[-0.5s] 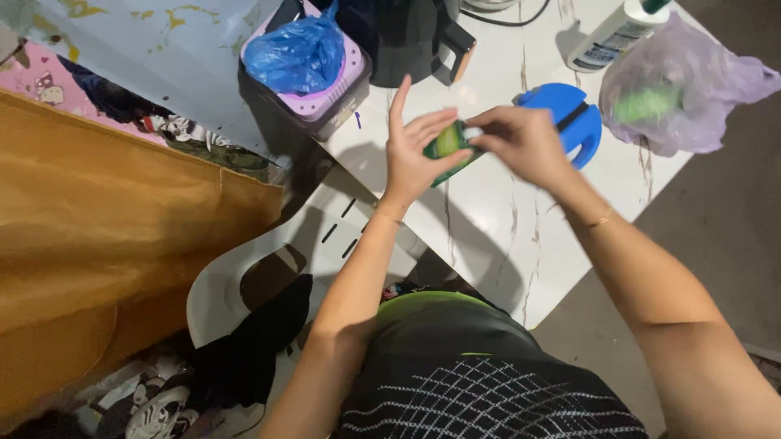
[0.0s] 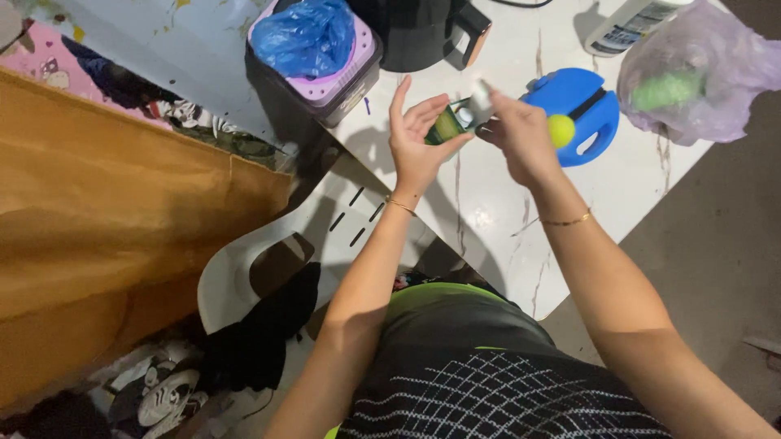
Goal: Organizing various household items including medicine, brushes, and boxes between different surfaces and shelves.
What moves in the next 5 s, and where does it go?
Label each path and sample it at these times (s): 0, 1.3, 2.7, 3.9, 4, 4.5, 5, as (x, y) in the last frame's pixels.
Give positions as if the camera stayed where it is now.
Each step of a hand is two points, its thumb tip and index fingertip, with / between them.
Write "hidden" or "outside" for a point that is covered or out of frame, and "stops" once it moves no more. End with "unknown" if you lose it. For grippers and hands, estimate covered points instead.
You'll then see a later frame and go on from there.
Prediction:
small green medicine box: (450, 124) (392, 57) (406, 77) stops
blue plastic bag: (304, 37) outside (689, 347) (657, 246) (647, 242) outside outside
blue tennis trainer base with ball: (571, 116) (571, 116) (571, 116) (523, 200) (520, 201) (586, 143) outside
left hand: (467, 137)/(405, 79) (322, 69)/(299, 48) (555, 185)/(545, 155) (567, 229)/(526, 228) (564, 222)/(525, 223) (667, 152)/(617, 132) (653, 115)/(631, 110)
right hand: (501, 99)/(486, 93) (380, 59)/(391, 54) (710, 349)/(691, 337) (621, 221)/(616, 208) (606, 219)/(602, 208) (731, 154)/(710, 129) outside

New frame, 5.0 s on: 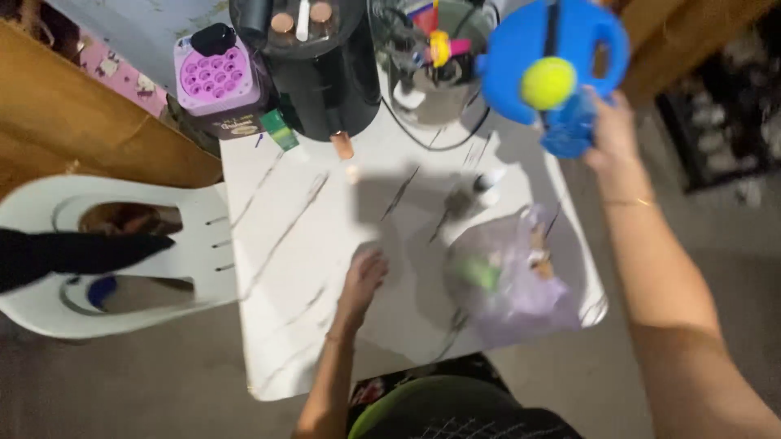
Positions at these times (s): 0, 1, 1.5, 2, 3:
blue plastic bag: (569, 126) (548, 152) (477, 311) outside outside
blue tennis trainer base with ball: (553, 55) (442, 26) (442, 26) hidden hidden
white pump lotion bottle: (472, 198) (474, 193) (366, 373) outside outside
left hand: (381, 261)/(382, 250) (504, 208)/(462, 177) (398, 413)/(334, 405) outside outside
right hand: (587, 83)/(588, 78) (535, 135)/(520, 122) (448, 306)/(428, 293) outside outside

